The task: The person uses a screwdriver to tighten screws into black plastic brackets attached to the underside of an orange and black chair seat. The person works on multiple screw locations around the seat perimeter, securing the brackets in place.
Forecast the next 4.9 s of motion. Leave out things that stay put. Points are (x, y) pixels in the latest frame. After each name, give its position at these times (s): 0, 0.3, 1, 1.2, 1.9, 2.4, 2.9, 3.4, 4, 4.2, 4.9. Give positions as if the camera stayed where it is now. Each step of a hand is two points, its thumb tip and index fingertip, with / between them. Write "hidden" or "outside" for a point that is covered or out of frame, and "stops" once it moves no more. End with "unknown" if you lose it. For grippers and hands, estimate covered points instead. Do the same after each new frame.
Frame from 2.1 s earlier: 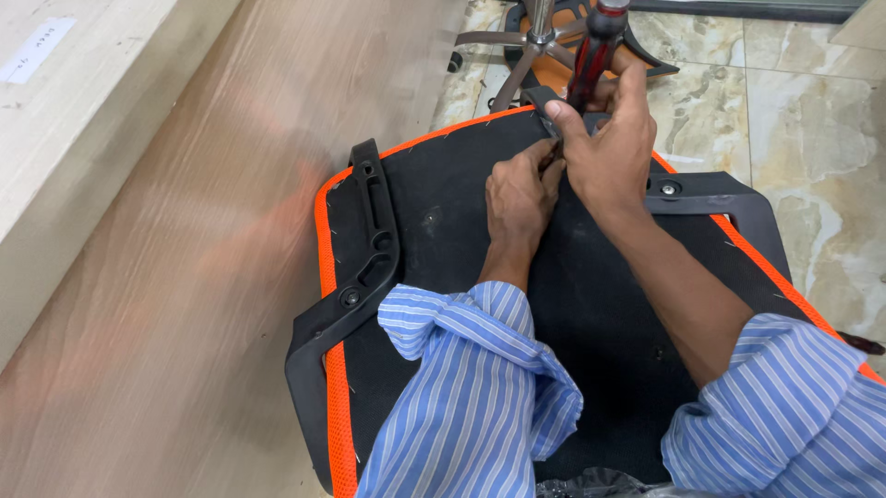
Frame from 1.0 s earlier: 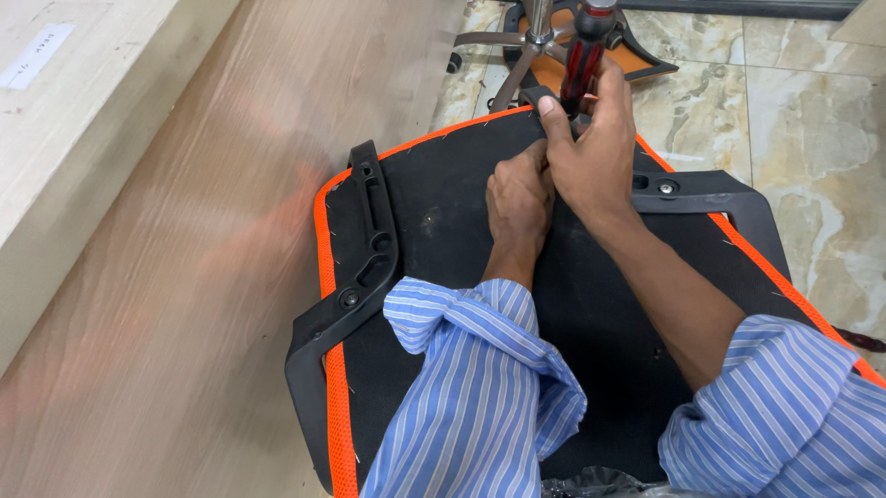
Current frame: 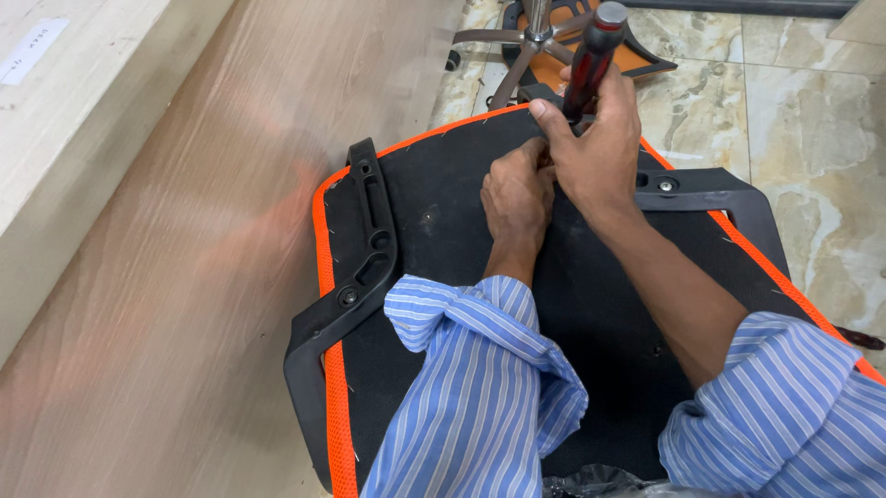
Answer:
red and black screwdriver: (586, 80) (565, 76) (587, 78) (573, 73) (571, 78) (577, 73) (576, 66) (587, 86) (586, 72) (591, 78) (563, 64)
right hand: (538, 111)/(573, 71) (542, 109)/(585, 52) (539, 107)/(592, 52) (550, 108)/(588, 49) (531, 110)/(582, 58) (540, 102)/(578, 61) (542, 101)/(587, 50) (538, 107)/(576, 67) (546, 101)/(576, 70) (542, 97)/(584, 61) (535, 97)/(566, 59)

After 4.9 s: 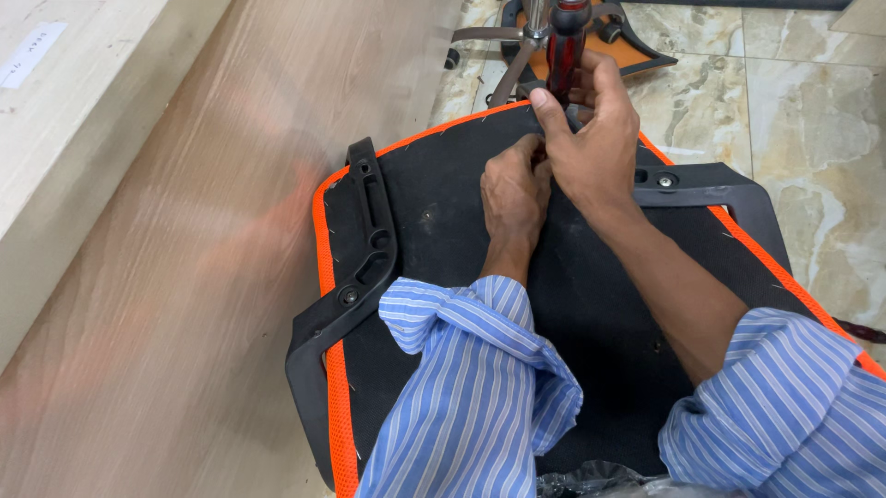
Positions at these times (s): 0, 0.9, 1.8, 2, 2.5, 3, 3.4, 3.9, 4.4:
red and black screwdriver: (562, 64) (586, 86) (582, 90) (581, 76) (603, 93) (613, 113) (613, 106) (617, 91) (615, 86)
left hand: (549, 160)/(546, 148) (552, 155)/(553, 145) (558, 157)/(552, 143) (555, 162)/(551, 144) (557, 162)/(554, 149) (556, 162)/(559, 152) (551, 170)/(556, 152) (573, 166)/(550, 167) (565, 155)/(563, 145)
right hand: (534, 98)/(565, 59) (539, 105)/(566, 80) (533, 116)/(563, 79) (552, 102)/(582, 63) (563, 106)/(594, 85) (581, 119)/(616, 91) (569, 118)/(609, 89) (579, 104)/(611, 79) (593, 106)/(629, 61)

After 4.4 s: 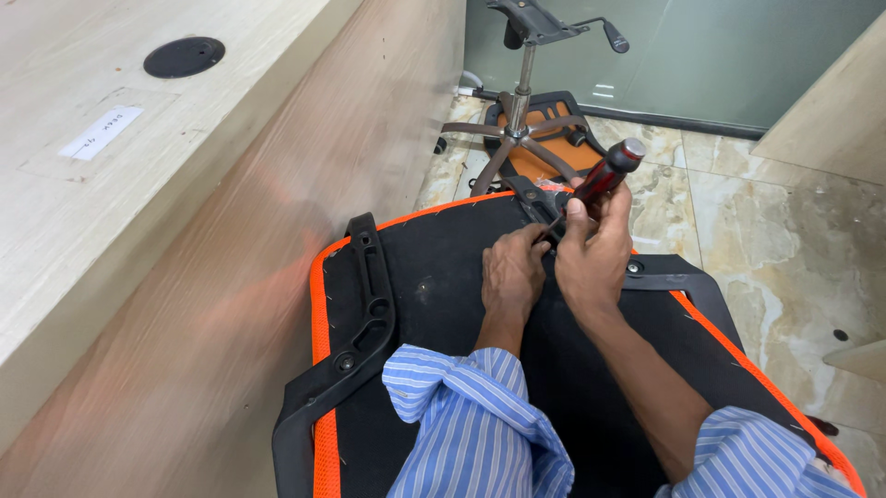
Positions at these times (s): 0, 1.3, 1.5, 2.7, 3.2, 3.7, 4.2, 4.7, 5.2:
red and black screwdriver: (591, 188) (546, 186) (580, 185) (584, 185) (578, 186) (569, 188) (570, 181) (571, 191) (577, 185)
right hand: (573, 203)/(602, 170) (525, 220)/(558, 190) (541, 211)/(571, 190) (559, 201)/(580, 176) (550, 204)/(590, 170) (544, 206)/(560, 183) (552, 203)/(577, 171) (536, 203)/(565, 179) (555, 201)/(570, 177)

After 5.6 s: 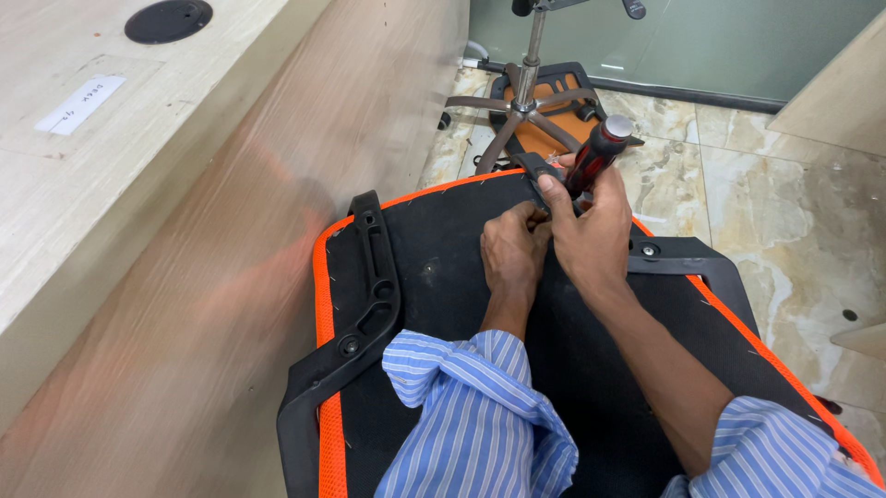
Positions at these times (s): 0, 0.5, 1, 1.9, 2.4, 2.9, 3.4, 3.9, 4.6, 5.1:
red and black screwdriver: (584, 170) (591, 159) (581, 164) (591, 172) (583, 163) (602, 165) (595, 165) (593, 158) (594, 164) (602, 164)
left hand: (552, 222)/(544, 218) (557, 219)/(554, 211) (557, 221)/(549, 215) (558, 221)/(554, 214) (555, 214)/(556, 205) (559, 215)/(560, 205) (551, 221)/(555, 210) stops
right hand: (542, 179)/(565, 161) (565, 178)/(586, 152) (546, 181)/(579, 162) (556, 171)/(584, 153) (552, 182)/(579, 153) (567, 176)/(609, 152) (570, 182)/(614, 137) (578, 175)/(629, 131) (559, 180)/(614, 145) (567, 172)/(616, 135)

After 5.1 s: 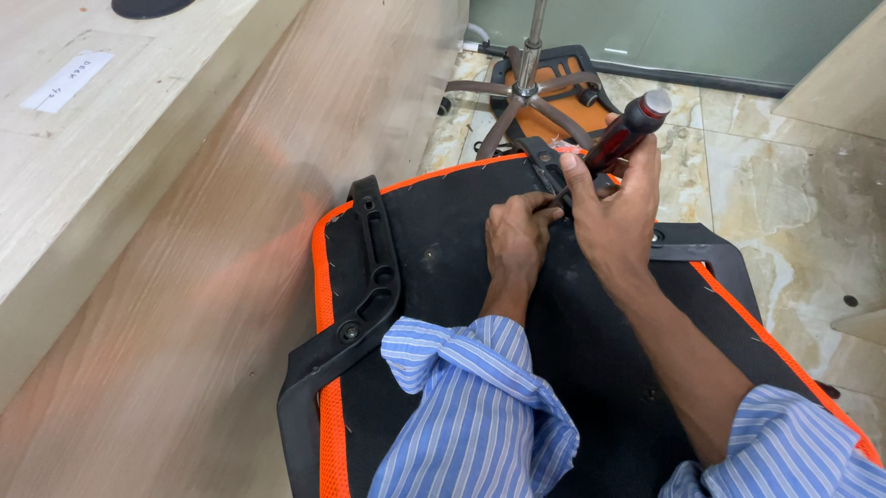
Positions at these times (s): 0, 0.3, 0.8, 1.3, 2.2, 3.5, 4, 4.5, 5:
red and black screwdriver: (605, 151) (601, 142) (609, 160) (594, 149) (597, 152) (586, 149) (577, 154) (590, 157) (582, 138)
right hand: (569, 158)/(620, 120) (576, 165)/(637, 108) (565, 164)/(612, 128) (570, 166)/(593, 126) (560, 166)/(593, 129) (562, 166)/(593, 128) (545, 175)/(602, 123) (554, 165)/(591, 129) (567, 168)/(598, 113)

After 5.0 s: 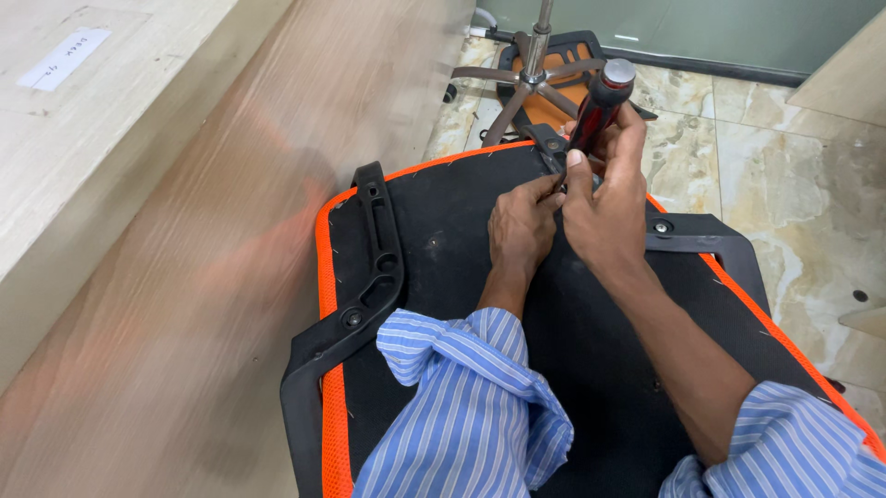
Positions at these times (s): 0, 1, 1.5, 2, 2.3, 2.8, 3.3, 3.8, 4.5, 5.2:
red and black screwdriver: (590, 125) (595, 147) (595, 128) (576, 111) (575, 104) (583, 110) (564, 109) (570, 106) (562, 120) (566, 116)
left hand: (564, 193)/(563, 177) (560, 193)/(556, 186) (567, 194)/(566, 176) (553, 192)/(556, 182) (558, 198)/(556, 188) (554, 198)/(554, 185) (559, 195)/(549, 184) (552, 197)/(560, 180) (555, 193)/(558, 186) (566, 195)/(560, 194)
right hand: (574, 156)/(607, 98) (555, 157)/(594, 115) (567, 146)/(604, 108) (541, 139)/(572, 118) (550, 136)/(598, 96) (550, 137)/(580, 108) (553, 140)/(577, 99) (558, 141)/(580, 104) (547, 151)/(568, 110) (548, 153)/(580, 103)

